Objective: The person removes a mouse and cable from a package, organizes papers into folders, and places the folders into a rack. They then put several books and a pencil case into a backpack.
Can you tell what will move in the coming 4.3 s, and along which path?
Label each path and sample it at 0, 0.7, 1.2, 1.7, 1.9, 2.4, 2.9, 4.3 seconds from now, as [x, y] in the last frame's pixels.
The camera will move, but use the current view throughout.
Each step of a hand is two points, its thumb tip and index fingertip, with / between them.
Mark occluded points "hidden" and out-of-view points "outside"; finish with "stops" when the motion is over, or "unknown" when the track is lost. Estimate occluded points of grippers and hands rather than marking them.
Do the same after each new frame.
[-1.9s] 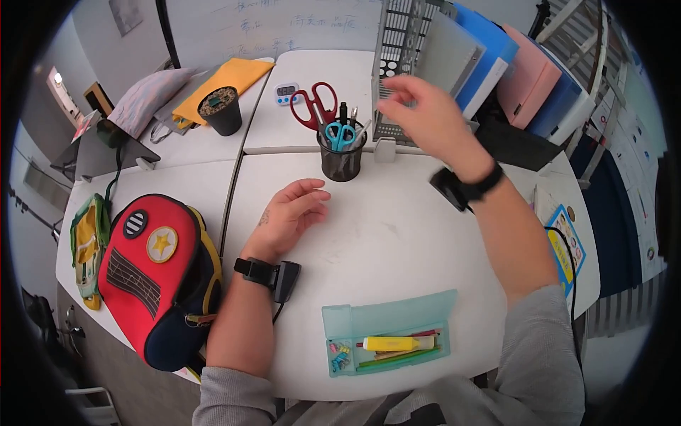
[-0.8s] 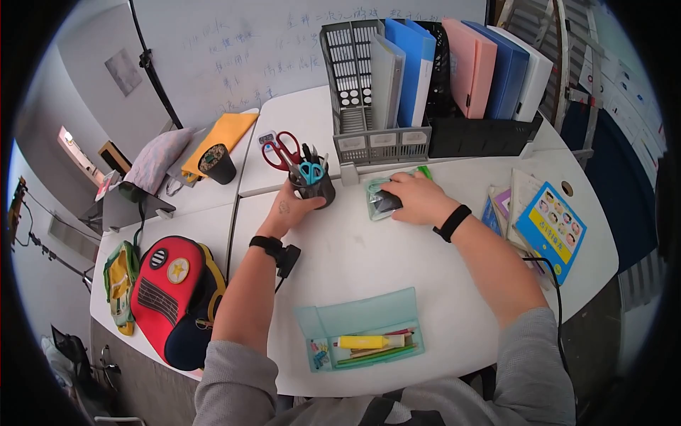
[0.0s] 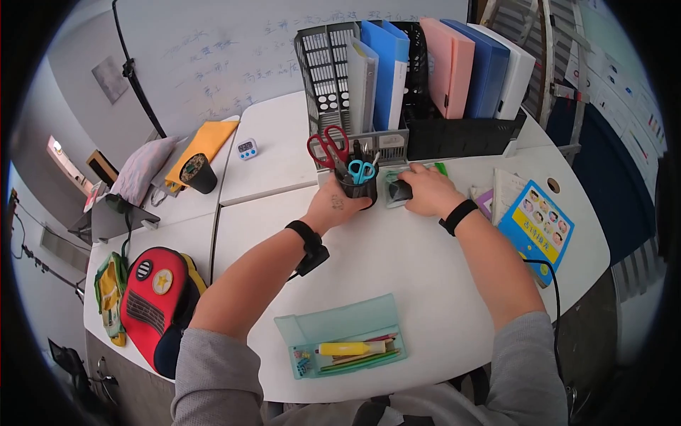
black mesh pen holder with scissors: [358, 186] [266, 219] [242, 205] [268, 198] [264, 203] [270, 200] [296, 195] [294, 194]
black mouse in green and clear package: [406, 187] [322, 228] [282, 220] [270, 246] [272, 242] [250, 239] [255, 221] [255, 214]
left hand: [368, 203]/[344, 178] [277, 228]/[255, 207] [252, 208]/[232, 195] [272, 215]/[246, 191] [282, 270]/[278, 236] [234, 252]/[246, 236] [266, 228]/[250, 219] [249, 230]/[250, 200]
right hand: [414, 203]/[403, 177] [337, 236]/[322, 222] [296, 224]/[289, 216] [283, 221]/[285, 215] [283, 196]/[279, 189] [285, 192]/[283, 191] [313, 183]/[312, 184] [308, 188]/[309, 186]

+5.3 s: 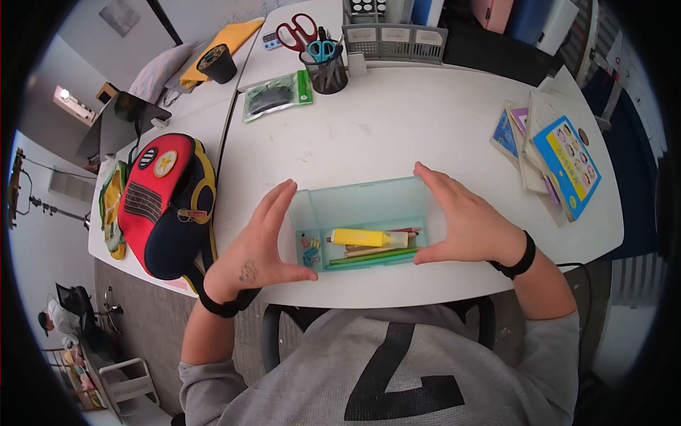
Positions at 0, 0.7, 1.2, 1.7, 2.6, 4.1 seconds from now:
left hand: [315, 281]/[295, 184] [316, 279]/[320, 265] [320, 276]/[299, 204] [334, 287]/[339, 267] [338, 279]/[341, 255] [324, 271]/[322, 259]
right hand: [421, 258]/[423, 168] [430, 270]/[420, 253] [424, 223]/[421, 198] [401, 256]/[392, 242] [402, 248]/[397, 237] [422, 262]/[425, 252]

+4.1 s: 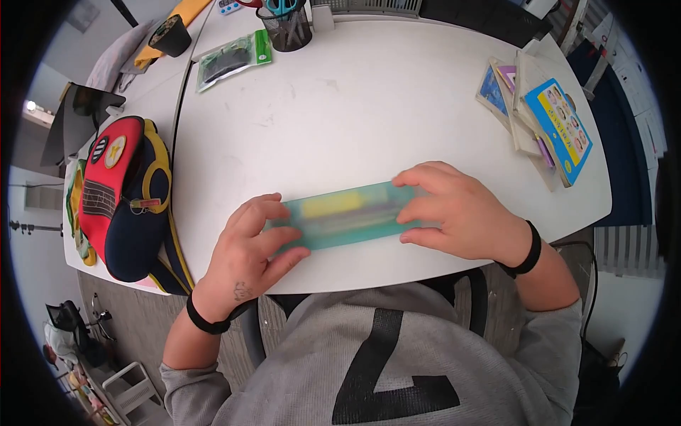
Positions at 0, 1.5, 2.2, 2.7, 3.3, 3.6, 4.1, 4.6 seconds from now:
translucent teal pencil case: [347, 216] [366, 85] [384, 26] [382, 25] [382, 25] [379, 27] [393, 26] [393, 26]
left hand: [298, 253]/[294, 239] [279, 270]/[276, 221] [281, 274]/[279, 221] [268, 135]/[247, 95] [258, 85]/[236, 64] [258, 80]/[236, 58] [380, 93]/[384, 105] [511, 79]/[500, 90]
right hand: [413, 235]/[415, 223] [402, 102]/[381, 70] [416, 37]/[397, 19] [413, 33]/[394, 15] [418, 35]/[395, 16] [415, 38]/[392, 19] [590, 138]/[599, 132] [574, 156]/[572, 153]

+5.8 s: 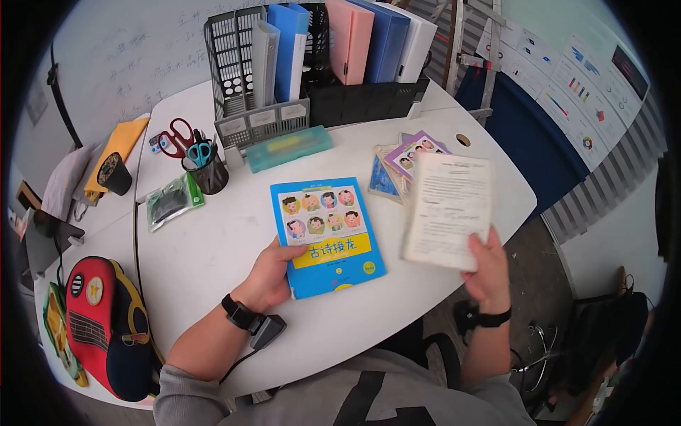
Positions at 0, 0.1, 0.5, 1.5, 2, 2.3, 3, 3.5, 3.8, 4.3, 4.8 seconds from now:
blue book with cartoon faces: [327, 236] [318, 238] [373, 207] [355, 187] [383, 236] [372, 248] [277, 267] [278, 263] [291, 265] [283, 275] [289, 279]
coverless book with handwritten notes: [449, 211] [386, 219] [329, 238] [310, 233] [319, 245] [356, 263] [298, 277] [266, 284] [261, 288] [270, 295] [288, 294]
purple book with cartoon faces: [415, 155] [415, 155] [415, 155] [417, 215] [412, 234] [357, 221] [275, 254] [271, 254] [273, 256] [280, 267] [288, 267]
lavender book in plastic cover: hidden hidden hidden [430, 168] [430, 168] [430, 168] [430, 168] [430, 168] [430, 168] [435, 166] [410, 205]
left hand: [308, 245]/[315, 224] [310, 239]/[320, 220] [317, 259]/[320, 230] [300, 253]/[311, 229] [304, 259]/[309, 225] [318, 288]/[302, 239] [273, 318]/[262, 287] [266, 315]/[253, 288] [259, 310]/[246, 284] [265, 315]/[256, 294] [270, 313]/[258, 288]
right hand: [471, 233]/[470, 216] [415, 247]/[413, 231] [366, 264]/[366, 250] [457, 240]/[454, 217] [403, 280]/[397, 253] [380, 298]/[379, 258] [360, 281]/[397, 220] [344, 322]/[352, 274] [452, 164]/[465, 161] [451, 173]/[457, 156] [447, 198]/[447, 185]

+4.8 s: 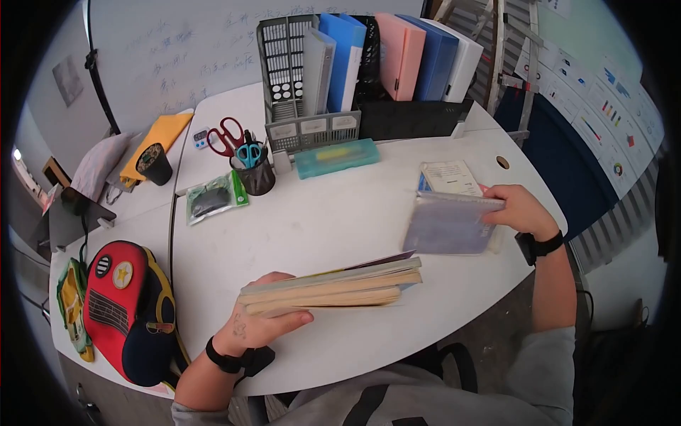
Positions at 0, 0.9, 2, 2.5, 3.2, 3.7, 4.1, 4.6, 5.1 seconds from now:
blue book with cartoon faces: [335, 284] [328, 249] [326, 259] [319, 247] [315, 246] [320, 231] [315, 222] stops
coverless book with handwritten notes: [328, 299] [324, 279] [322, 271] [311, 259] [299, 259] [312, 244] [316, 232] stops
purple book with cartoon faces: [335, 273] [323, 241] [319, 245] [313, 237] [304, 238] [312, 223] [313, 212] stops
lavender book in plastic cover: [451, 224] [450, 274] [337, 300] [311, 276] [303, 280] [321, 272] [311, 254] [333, 252] [329, 254]
coverless book with yellow highlighting: [449, 179] [449, 179] [449, 179] [449, 179] [464, 198] [514, 213] [298, 404] [312, 303] [315, 299]
left hand: [311, 316]/[301, 291] [310, 296]/[307, 266] [323, 333]/[309, 278] [291, 300]/[282, 262] [294, 295]/[285, 272] [300, 286]/[292, 260] [302, 285]/[297, 248] stops
right hand: [487, 219]/[488, 206] [508, 280]/[497, 266] [342, 342]/[393, 250] [349, 285]/[361, 234] [485, 222]/[503, 208] [555, 203]/[551, 185] [342, 315]/[326, 313] [374, 307]/[422, 223] [366, 295]/[375, 265]

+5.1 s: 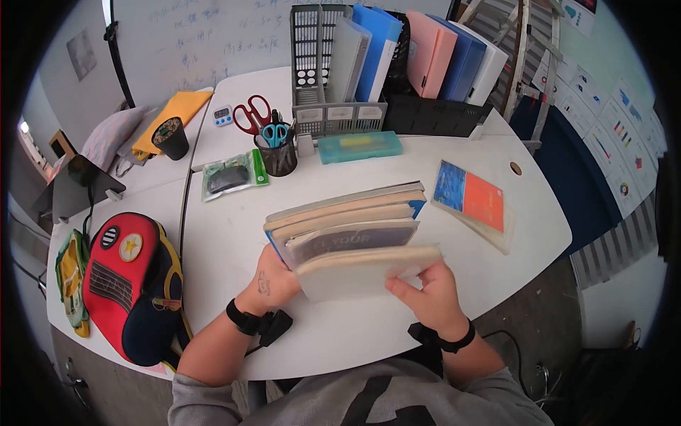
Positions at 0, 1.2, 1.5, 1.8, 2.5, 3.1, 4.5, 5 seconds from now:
blue book with cartoon faces: [347, 207] [330, 206] [346, 219] [333, 197] [345, 206] [347, 212] [354, 214] [356, 205]
coverless book with handwritten notes: [345, 218] [313, 224] [325, 239] [325, 215] [323, 227] [327, 239] [347, 239] [342, 225]
purple book with cartoon faces: [344, 198] [319, 195] [330, 207] [324, 186] [327, 194] [330, 202] [348, 202] [346, 194]
lavender book in plastic cover: [351, 239] [328, 257] [333, 264] [337, 252] [334, 260] [332, 271] [355, 263] [350, 254]
coverless book with yellow highlighting: [367, 272] [485, 161] [485, 162] [463, 157] [491, 166] [478, 174] [346, 228] [341, 216]
left hand: [327, 269]/[322, 231] [310, 285]/[305, 235] [310, 279]/[309, 250] [318, 279]/[314, 235] [311, 288]/[311, 241] [307, 297]/[311, 261] [345, 293]/[286, 211] [341, 263]/[316, 224]
right hand: [390, 280]/[399, 251] [487, 180]/[486, 165] [488, 179]/[484, 168] [476, 185]/[477, 172] [501, 197]/[513, 173] [493, 207]/[497, 186] [417, 282]/[452, 207] [394, 287]/[428, 211]

